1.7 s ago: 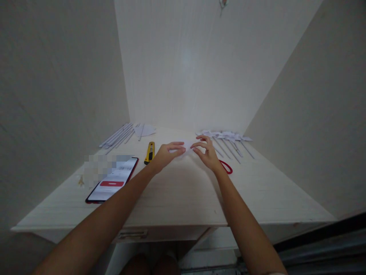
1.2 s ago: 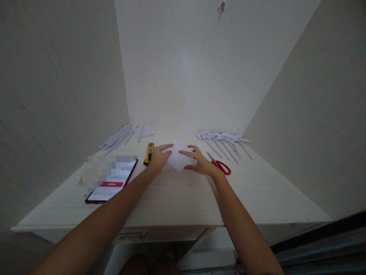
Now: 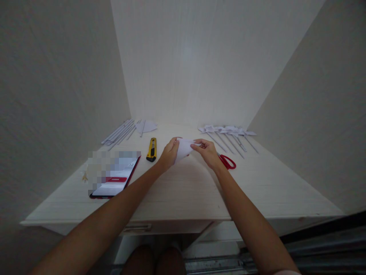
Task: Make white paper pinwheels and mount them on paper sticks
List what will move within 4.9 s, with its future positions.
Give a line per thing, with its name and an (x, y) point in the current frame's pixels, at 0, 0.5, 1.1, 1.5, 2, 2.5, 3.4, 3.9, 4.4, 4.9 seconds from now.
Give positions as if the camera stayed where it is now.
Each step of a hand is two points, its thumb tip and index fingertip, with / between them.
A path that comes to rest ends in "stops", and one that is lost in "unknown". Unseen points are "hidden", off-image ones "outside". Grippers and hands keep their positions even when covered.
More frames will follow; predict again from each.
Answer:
white paper sheet: (184, 148) (185, 148) (185, 150) (185, 150) (184, 150) (184, 150) (182, 145) (182, 145) (184, 148) (188, 157)
left hand: (179, 141)/(184, 140) (182, 143)/(183, 147) (182, 144)/(184, 144) (182, 142)/(183, 143) (182, 143)/(183, 143) (181, 142)/(182, 144) (176, 139)/(177, 140) (175, 139)/(177, 140) (179, 141)/(181, 141) (187, 149)/(189, 150)
right hand: (191, 145)/(192, 144) (191, 145)/(193, 144) (190, 146)/(193, 147) (191, 146)/(193, 146) (190, 146)/(193, 146) (191, 146)/(193, 144) (197, 142)/(197, 141) (198, 142)/(198, 140) (192, 147)/(191, 144) (189, 150)/(189, 154)

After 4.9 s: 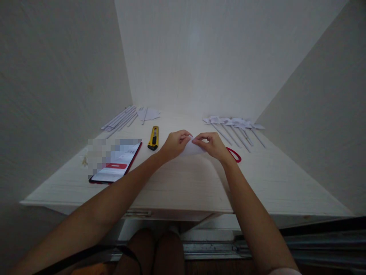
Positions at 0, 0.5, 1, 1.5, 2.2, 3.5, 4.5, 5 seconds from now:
white paper sheet: (192, 147) (195, 135) (198, 131) (202, 131) (193, 138) (194, 141) (197, 143) (193, 142)
left hand: (191, 138)/(192, 140) (195, 136)/(196, 140) (193, 132)/(194, 133) (193, 135)/(195, 137) (196, 142)/(190, 154) (201, 140)/(200, 143) (199, 152)/(197, 158) (200, 147)/(197, 156)
right hand: (193, 140)/(192, 144) (201, 131)/(200, 133) (207, 127)/(205, 129) (211, 126)/(209, 127) (198, 133)/(197, 135) stops

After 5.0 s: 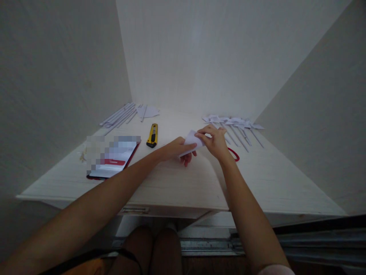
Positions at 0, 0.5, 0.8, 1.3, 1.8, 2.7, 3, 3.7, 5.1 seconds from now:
white paper sheet: (192, 141) (193, 138) (193, 138) (193, 134) (192, 129) (194, 134) (193, 139) (198, 136) (198, 139)
left hand: (199, 145)/(195, 155) (200, 142)/(200, 149) (198, 145)/(198, 153) (195, 139)/(194, 150) (193, 134)/(193, 144) (195, 138)/(195, 151) (196, 139)/(197, 154) (193, 135)/(190, 142) (191, 135)/(190, 138)
right hand: (196, 132)/(195, 136) (196, 131)/(195, 135) (197, 130)/(195, 134) (207, 123)/(207, 118) (192, 134)/(194, 137) (204, 122)/(197, 128) (192, 132)/(184, 133) (194, 132)/(195, 129) (199, 131)/(197, 131)

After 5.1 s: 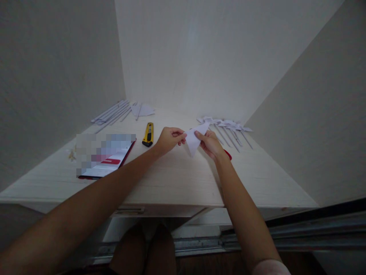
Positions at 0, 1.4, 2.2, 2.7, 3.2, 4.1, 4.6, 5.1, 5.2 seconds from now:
white paper sheet: (195, 138) (193, 140) (187, 137) (189, 147) (189, 149) (189, 152) stops
left hand: (188, 135)/(187, 137) (187, 136)/(185, 140) (179, 134)/(178, 141) (183, 143)/(182, 148) (182, 144)/(180, 149) (183, 146)/(181, 151) stops
right hand: (196, 131)/(194, 131) (191, 134)/(191, 137) (188, 148)/(195, 148) (197, 164)/(200, 145) (207, 176)/(188, 167) (195, 164)/(188, 153) (200, 160)/(192, 158) (199, 155)/(192, 150) (199, 151)/(193, 148)

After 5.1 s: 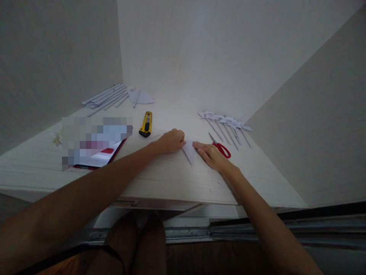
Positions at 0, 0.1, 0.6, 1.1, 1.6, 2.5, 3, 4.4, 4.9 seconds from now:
white paper sheet: (189, 149) (190, 149) (188, 148) (187, 149) (186, 149) (192, 123) (179, 128) (201, 124) (192, 130)
left hand: (184, 142)/(181, 144) (184, 143)/(182, 144) (183, 141)/(180, 143) (181, 141)/(179, 143) (182, 140)/(180, 143) (189, 134)/(192, 131) (189, 141)/(192, 140) (188, 122)/(190, 128) (184, 119)/(183, 124)
right hand: (199, 150)/(192, 145) (200, 147)/(193, 143) (197, 147)/(191, 138) (184, 170)/(177, 157) (184, 193)/(171, 178) (202, 124)/(204, 126) (184, 131)/(185, 128) (191, 128)/(191, 127) (219, 147)/(218, 148)

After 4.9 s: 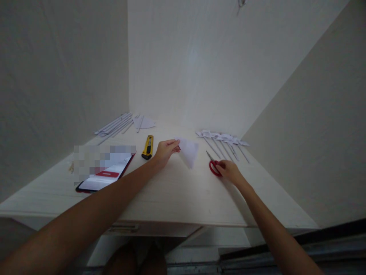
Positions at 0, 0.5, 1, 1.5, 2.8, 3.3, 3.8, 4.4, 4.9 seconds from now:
white paper sheet: (189, 151) (186, 163) (190, 170) (185, 168) (187, 174) (188, 176) stops
red-handled scissors: (214, 165) (215, 169) (216, 168) (216, 167) (208, 177) stops
left hand: (181, 142)/(180, 146) (187, 147)/(187, 149) (192, 154)/(192, 159) (193, 151)/(192, 147) (197, 157)/(197, 155) (198, 158)/(198, 155) stops
right hand: (216, 165)/(215, 165) (210, 157)/(208, 155) (187, 146)/(190, 150) (219, 170)/(221, 173) (212, 183)/(200, 183) (209, 176)/(200, 184) (211, 176)/(203, 188) (207, 173)/(202, 188) (205, 174)/(202, 188)

